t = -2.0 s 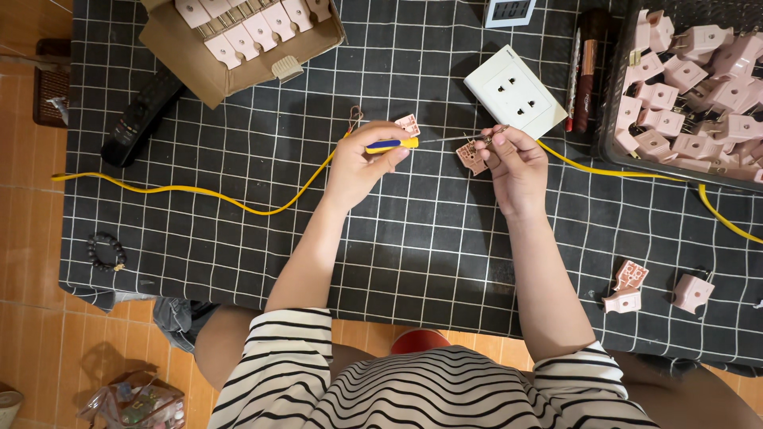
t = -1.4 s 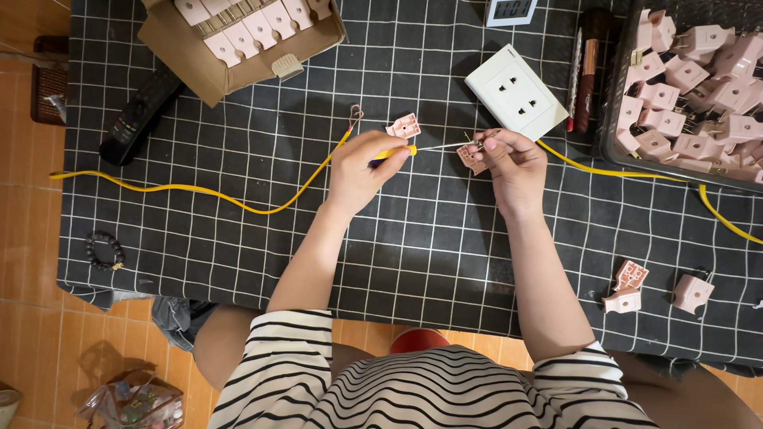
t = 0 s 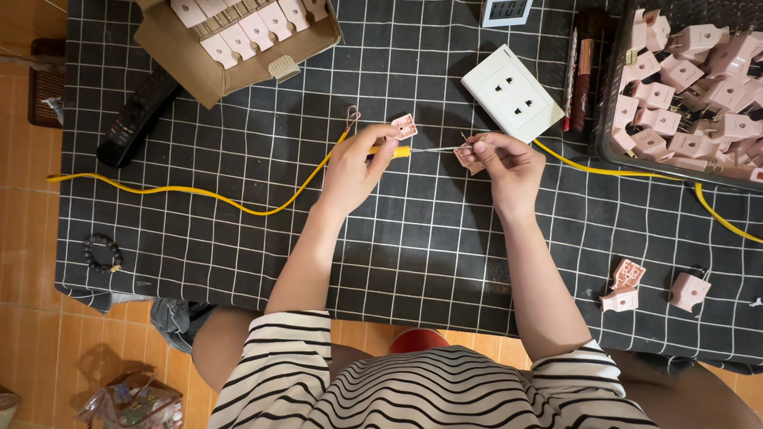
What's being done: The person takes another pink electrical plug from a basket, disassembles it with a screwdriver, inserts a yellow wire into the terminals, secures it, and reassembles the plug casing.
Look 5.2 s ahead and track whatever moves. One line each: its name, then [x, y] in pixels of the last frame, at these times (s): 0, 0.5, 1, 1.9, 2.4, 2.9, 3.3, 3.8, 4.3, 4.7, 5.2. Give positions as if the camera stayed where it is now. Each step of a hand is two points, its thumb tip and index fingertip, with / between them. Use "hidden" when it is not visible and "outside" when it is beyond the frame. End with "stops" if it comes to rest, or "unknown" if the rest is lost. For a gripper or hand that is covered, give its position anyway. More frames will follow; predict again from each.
yellow-handled screwdriver: [414, 151] [414, 150] [415, 148] [413, 151] [416, 147] [417, 149] [415, 153] [416, 150] [393, 138] [341, 112] [341, 112]
metal plug pin: [470, 143] [469, 143] [469, 142] [468, 144] [470, 143] [469, 142] [467, 143] [468, 143] [469, 142] [456, 145] [441, 158]
left hand: [394, 139]/[399, 130] [396, 150]/[397, 127] [400, 149]/[413, 128] [397, 141]/[406, 130] [405, 146]/[408, 118] [403, 151]/[416, 122] [403, 154]/[405, 113] [406, 155]/[420, 123] [392, 138]/[396, 114] [383, 127]/[391, 107] [430, 160]/[440, 151]
right hand: [476, 142]/[478, 139] [478, 141]/[479, 136] [477, 141]/[480, 136] [474, 143]/[475, 137] [477, 141]/[478, 136] [480, 140]/[482, 134] [478, 141]/[481, 134] [478, 142]/[481, 135] [482, 136]/[484, 132] [457, 150]/[462, 131] [451, 160]/[464, 142]

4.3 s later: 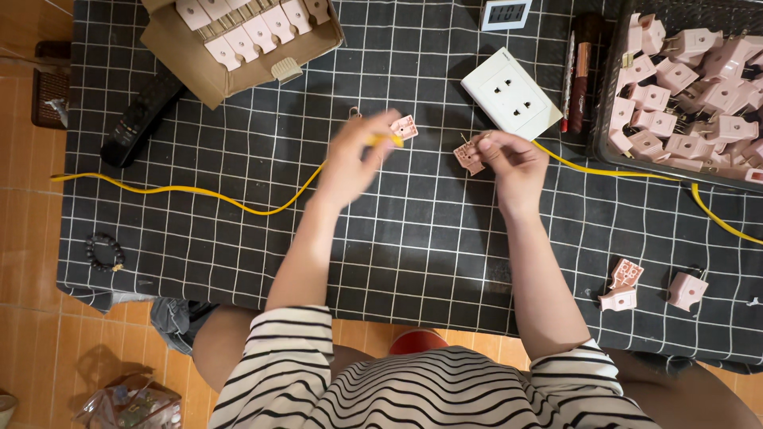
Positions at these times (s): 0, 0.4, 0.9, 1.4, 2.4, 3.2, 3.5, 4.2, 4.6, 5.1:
yellow-handled screwdriver: [393, 139] [342, 116] stops
pink plug cover half: [404, 127] [404, 127] [404, 127] [404, 127] [404, 127] [404, 128] [401, 143] [437, 159] [438, 157] [447, 149]
pink plug base half: [469, 158] [469, 158] [468, 156] [463, 155] [449, 161] [458, 148] [458, 149] [443, 157] [442, 157] [447, 152]
metal plug pin: [469, 144] [455, 147] [440, 159] [447, 163] [436, 155] [449, 143] [447, 135] hidden hidden hidden
left hand: [392, 139]/[396, 117] [384, 129]/[391, 110] [430, 162]/[440, 153] [431, 161]/[443, 159] [420, 160]/[433, 164] [401, 144]/[413, 135] [420, 165]/[425, 143] [443, 176]/[444, 157] [445, 175]/[446, 161] [430, 158]/[440, 138]
right hand: [481, 139]/[483, 135] [456, 152]/[461, 134] [451, 162]/[463, 144] [454, 163]/[470, 142] [434, 167]/[436, 153] [453, 150]/[453, 135] [476, 142]/[454, 132] [451, 159]/[435, 141] [448, 161]/[434, 141] [443, 158]/[440, 141]

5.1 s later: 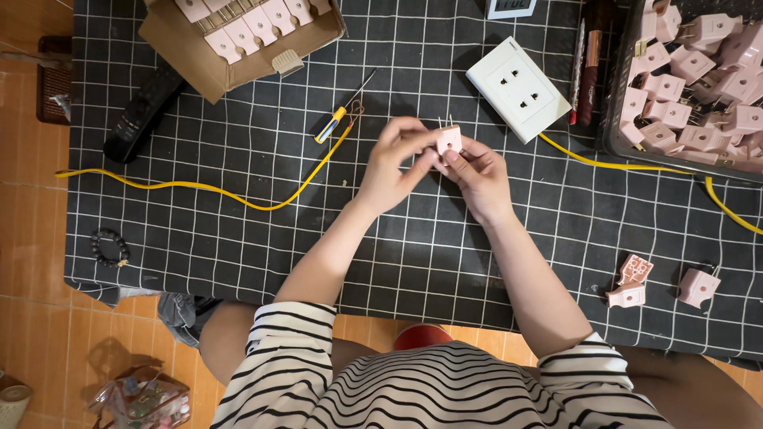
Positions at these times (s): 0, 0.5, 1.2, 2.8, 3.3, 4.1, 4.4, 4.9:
pink plug cover half: [449, 142] [439, 146] [414, 138] hidden hidden hidden hidden hidden
pink plug base half: [449, 145] [440, 150] [416, 142] hidden hidden hidden hidden hidden
left hand: [432, 151]/[443, 131] [438, 145]/[438, 133] [409, 140]/[409, 118] outside/[296, 4] [287, 8]/[296, 6] [327, 26]/[331, 14] [410, 114]/[411, 112] [431, 130]/[425, 138]
right hand: [446, 151]/[443, 134] [434, 158]/[438, 138] [433, 161]/[446, 143] [442, 156]/[442, 151] [442, 156]/[442, 151] [439, 154]/[439, 151] [443, 152]/[444, 143] [526, 130]/[523, 126]

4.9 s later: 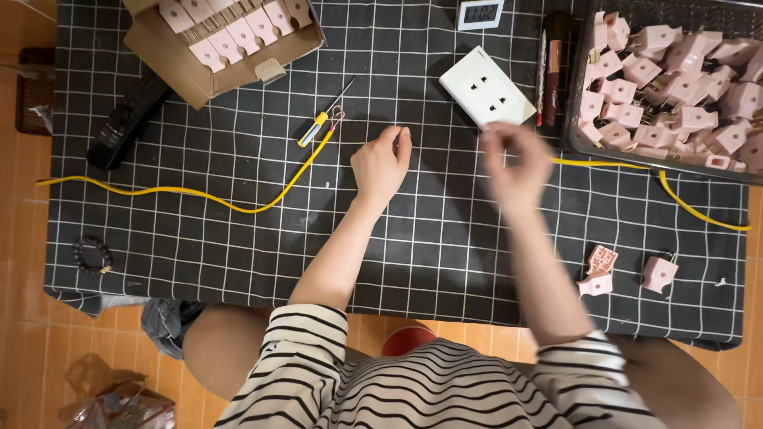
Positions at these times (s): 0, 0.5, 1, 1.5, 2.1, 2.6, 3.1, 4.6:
second pink plug base half: [659, 273] [659, 273] [659, 273] [659, 273] [659, 273] [659, 273] [659, 273] [665, 255]
second pink plug cover half: [660, 272] [660, 272] [660, 272] [660, 272] [660, 272] [660, 272] [660, 272] [665, 256]
right hand: [493, 127]/[489, 123] [736, 73]/[726, 64] [697, 71]/[713, 82] [697, 82]/[705, 65] [647, 117]/[645, 100] [655, 115]/[646, 115] [656, 106]/[664, 117] [642, 267]/[649, 263]

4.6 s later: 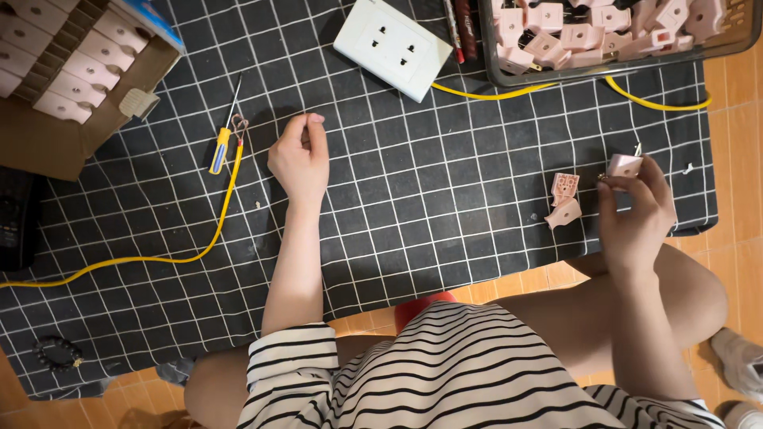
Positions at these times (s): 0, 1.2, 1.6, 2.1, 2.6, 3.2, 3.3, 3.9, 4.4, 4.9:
second pink plug base half: [624, 168] hidden [296, 142] [290, 134] [297, 127] [311, 147] [311, 147] [316, 145] [323, 133] [342, 130]
second pink plug cover half: [625, 167] [332, 132] [332, 132] [326, 135] [327, 132] [304, 147] stops
metal plug pin: [602, 178] [349, 100] [333, 110] [266, 118] [259, 113] [316, 121] [315, 121] hidden hidden [317, 135]
left hand: [312, 121]/[321, 122] [284, 117]/[278, 96] [312, 125]/[306, 108] [266, 122]/[264, 112] [258, 115]/[258, 104] [316, 132]/[311, 116] [309, 128]/[307, 115] [295, 122]/[297, 113] [304, 123]/[304, 111] [310, 131]/[314, 124]
right hand: [605, 184]/[610, 179] [352, 107]/[352, 102] [345, 116]/[350, 87] [328, 142]/[342, 108] [322, 170]/[300, 146] [342, 119]/[336, 128] [328, 138]/[328, 129] [340, 151]/[330, 138] [333, 140]/[328, 115] [337, 132]/[331, 109]

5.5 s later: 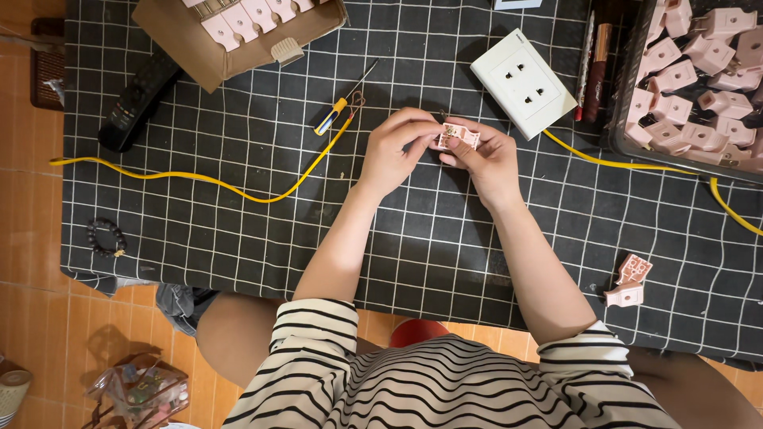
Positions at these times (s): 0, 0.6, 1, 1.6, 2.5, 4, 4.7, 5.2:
yellow-handled screwdriver: [345, 100] [345, 100] [345, 100] [345, 100] [345, 100] [345, 100] [426, 133] [430, 138]
second pink plug base half: [459, 137] [510, 116] [494, 121] [477, 126] [475, 127] [470, 129] [485, 122] [483, 124]
metal plug pin: [445, 132] [497, 111] [479, 112] [460, 117] [458, 118] [455, 118] [472, 110] [470, 110]
metal plug pin: [442, 114] [448, 127] [451, 129] [458, 132] [459, 130] [450, 128] [467, 118] [466, 118]
left hand: [432, 128]/[444, 128] [447, 141]/[464, 128] [435, 132]/[446, 129] [448, 135]/[456, 126] [441, 137]/[455, 135] [337, 103]/[333, 84] [422, 142]/[421, 129] [425, 145]/[419, 136]
right hand: [450, 138]/[449, 119] [507, 108]/[507, 96] [491, 113]/[488, 103] [467, 123]/[467, 110] [463, 129]/[462, 112] [459, 131]/[459, 109] [480, 120]/[482, 101] [477, 122]/[481, 102]

